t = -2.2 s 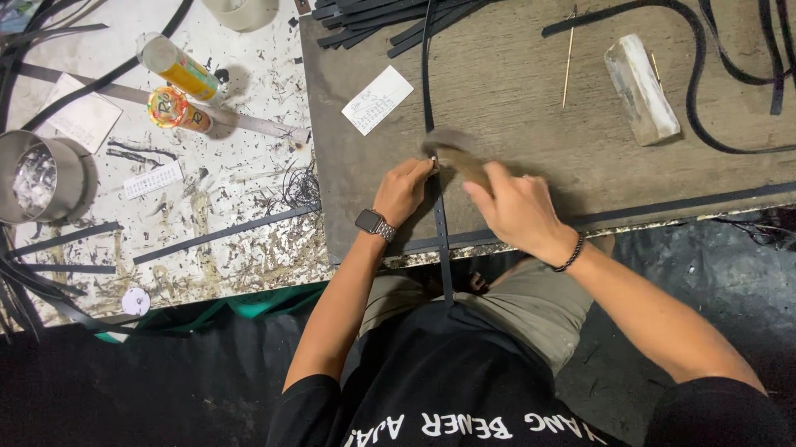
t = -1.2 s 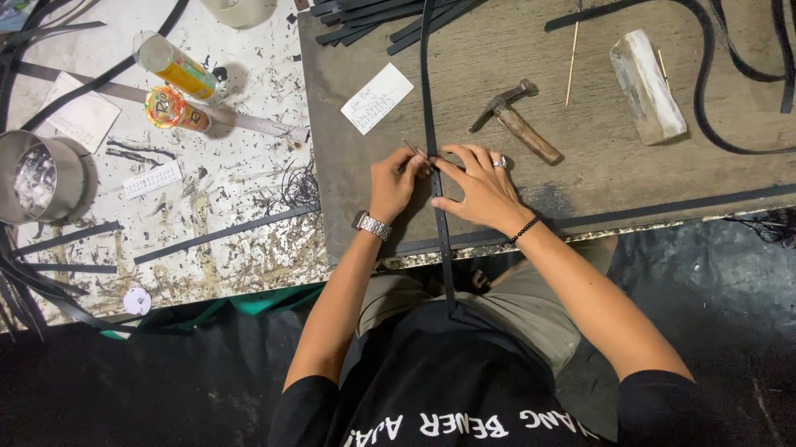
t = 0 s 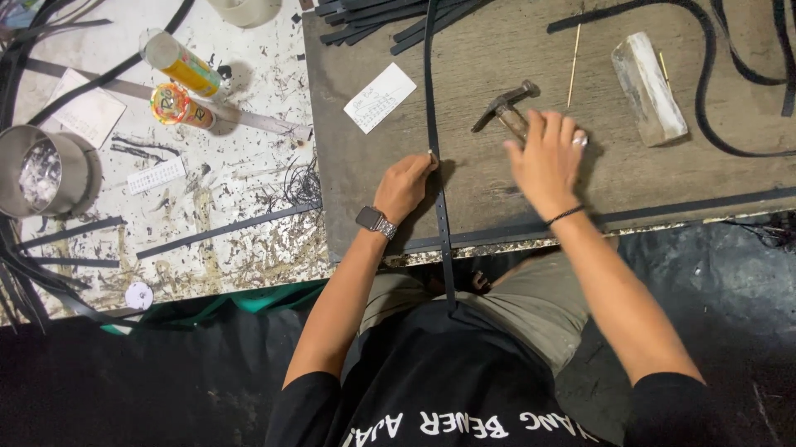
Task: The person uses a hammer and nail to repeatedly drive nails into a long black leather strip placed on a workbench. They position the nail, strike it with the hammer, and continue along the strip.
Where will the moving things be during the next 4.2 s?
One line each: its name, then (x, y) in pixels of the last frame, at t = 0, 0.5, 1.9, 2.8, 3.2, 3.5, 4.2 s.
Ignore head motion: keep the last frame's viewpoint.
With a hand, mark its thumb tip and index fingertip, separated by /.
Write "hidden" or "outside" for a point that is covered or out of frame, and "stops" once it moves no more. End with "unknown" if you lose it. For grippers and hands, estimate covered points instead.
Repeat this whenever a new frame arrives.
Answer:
wooden-handled hammer: (514, 119) (514, 138) (516, 116) (516, 116) (513, 118) (513, 159) (513, 115)
right hand: (507, 142)/(529, 114) (504, 167)/(506, 155) (439, 201)/(438, 159) (456, 168)/(462, 141) (510, 142)/(518, 147) (478, 183)/(492, 193) (439, 179)/(436, 148)

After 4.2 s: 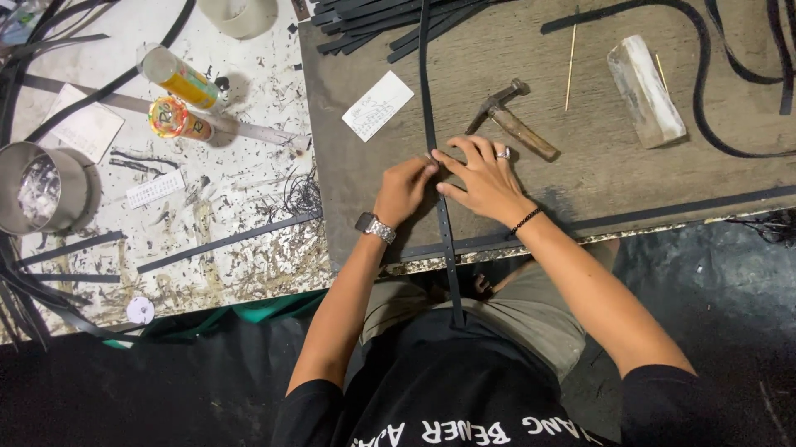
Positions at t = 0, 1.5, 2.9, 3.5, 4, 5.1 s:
metal nail punch: (432, 159) (429, 153) (373, 124) (378, 148) stops
long black leather strip: (432, 142) (428, 139) (429, 145) (430, 157) (440, 149) hidden
left hand: (435, 166)/(434, 172) (432, 162)/(432, 163) (380, 126)/(388, 135) (455, 219)/(437, 223) (452, 233)/(434, 215) outside
right hand: (439, 185)/(435, 155) (516, 140)/(528, 127) (434, 193)/(434, 160) (475, 253)/(469, 253) (455, 196)/(443, 201) outside

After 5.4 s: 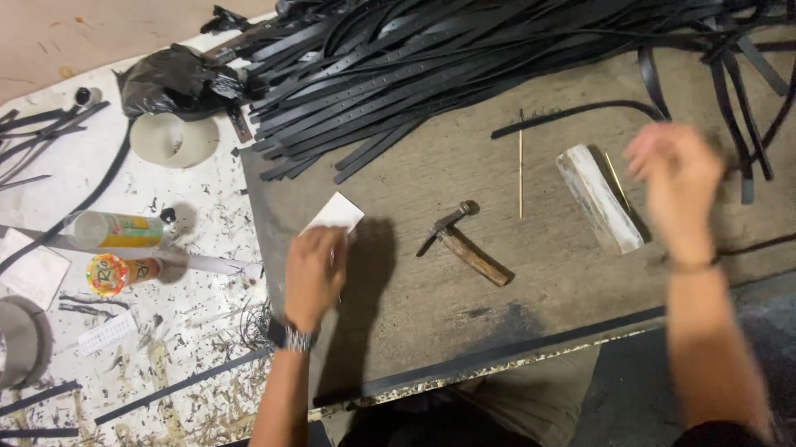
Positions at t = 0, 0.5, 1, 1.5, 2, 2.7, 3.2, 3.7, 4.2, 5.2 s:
metal nail punch: (337, 274) (337, 274) (337, 274) (337, 274) (337, 274) (334, 263) (357, 321) (366, 327) (335, 320) (365, 329)
long black leather strip: (597, 328) (632, 327) (622, 318) (552, 322) (355, 232) (374, 247) (370, 256) (372, 269) (379, 243) (392, 259)
left hand: (340, 244)/(348, 237) (401, 370)/(407, 361) (415, 380)/(412, 371) outside (369, 326)/(372, 316) (341, 276)/(325, 279) (355, 325)/(351, 319) (365, 333)/(364, 328) (330, 325)/(329, 319) (366, 336)/(364, 329)
right hand: (650, 154)/(640, 150) (563, 346)/(566, 337) (550, 357)/(553, 351) (669, 282)/(657, 260) unknown

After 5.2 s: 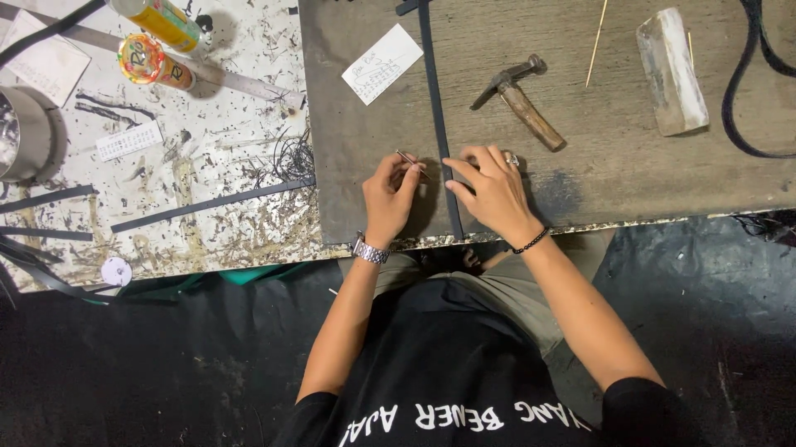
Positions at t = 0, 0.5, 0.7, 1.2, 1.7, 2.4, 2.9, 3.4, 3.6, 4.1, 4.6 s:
wooden-handled hammer: (521, 104) (521, 104) (521, 104) (521, 104) (521, 104) (521, 104) (521, 104) (519, 104) (516, 125) (473, 179) (517, 113)
metal nail punch: (410, 163) (411, 164) (416, 164) (418, 162) (424, 164) (419, 159) (427, 161) (433, 167) stops
left hand: (413, 165)/(412, 159) (411, 164)/(409, 158) (419, 166)/(417, 159) (420, 165)/(421, 160) (426, 175)/(431, 167) (424, 169)/(425, 165) (429, 174)/(433, 170) (433, 179)/(439, 173) stops
right hand: (449, 182)/(447, 167) (430, 199)/(432, 163) (429, 199)/(435, 163) (429, 200)/(435, 164) (429, 201)/(435, 163) (503, 140)/(511, 120) (447, 186)/(451, 165) (522, 126)/(537, 120) (521, 145)/(537, 146) (487, 207)/(512, 227) (506, 142)/(524, 125)

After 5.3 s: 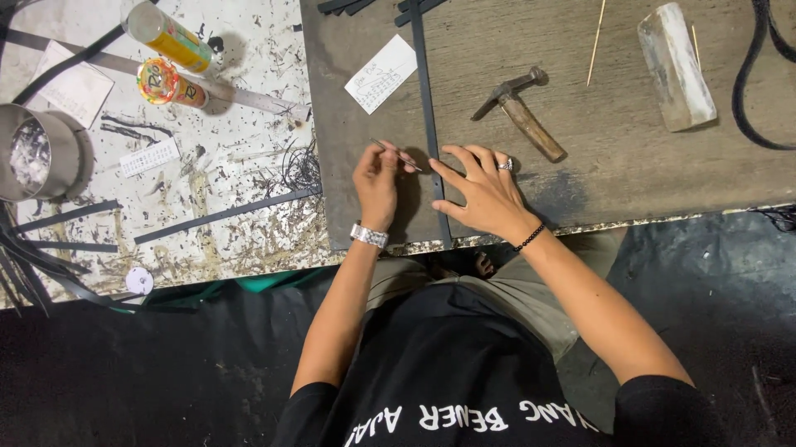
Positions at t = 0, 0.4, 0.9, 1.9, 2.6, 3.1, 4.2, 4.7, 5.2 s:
wooden-handled hammer: (522, 115) (522, 115) (522, 115) (470, 180) (521, 119) (521, 119) (513, 118) (530, 167) (510, 119)
metal nail punch: (398, 154) (417, 162) (420, 162) (433, 169) (427, 166) (412, 160) (426, 167) (435, 168) (436, 169)
left hand: (399, 152)/(406, 155) (421, 160)/(425, 163) (423, 163)/(427, 168) (429, 175)/(441, 175) (427, 169)/(436, 171) (409, 153)/(416, 160) (422, 173)/(434, 173) (426, 173)/(438, 176) (434, 176)/(440, 175)
right hand: (436, 204)/(428, 164) (434, 215)/(433, 168) (434, 215)/(433, 168) (484, 191)/(491, 188) (434, 194)/(437, 167) (437, 216)/(432, 162) (497, 147)/(512, 118) (502, 185)/(515, 168) (505, 141)/(527, 126)

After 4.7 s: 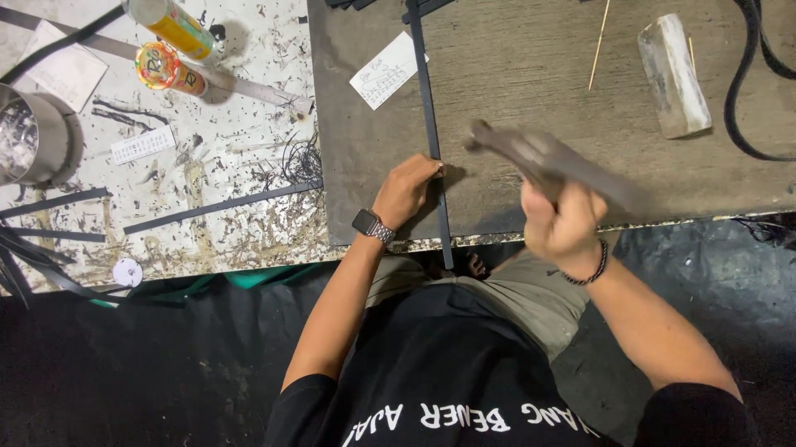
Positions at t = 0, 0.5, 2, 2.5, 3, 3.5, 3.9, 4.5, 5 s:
wooden-handled hammer: (541, 164) (519, 117) (519, 122) (519, 122) (548, 164) (516, 109) (523, 115) stops
metal nail punch: (439, 165) (441, 166) (424, 151) (429, 157) (437, 161) (438, 161) (402, 142) (420, 145) (425, 148)
left hand: (430, 170)/(442, 173) (438, 173)/(444, 172) (426, 151)/(431, 160) (427, 162)/(435, 165) (429, 168)/(436, 170) (433, 169)/(441, 168) (402, 136)/(411, 145) (426, 146)/(430, 156) (427, 156)/(431, 161)
right hand: (510, 182)/(522, 167) (510, 140)/(532, 127) (441, 199)/(438, 165) (471, 168)/(481, 136) (509, 176)/(530, 192) (506, 134)/(525, 117) (437, 191)/(433, 158) (437, 195)/(439, 159) (447, 182)/(451, 151)

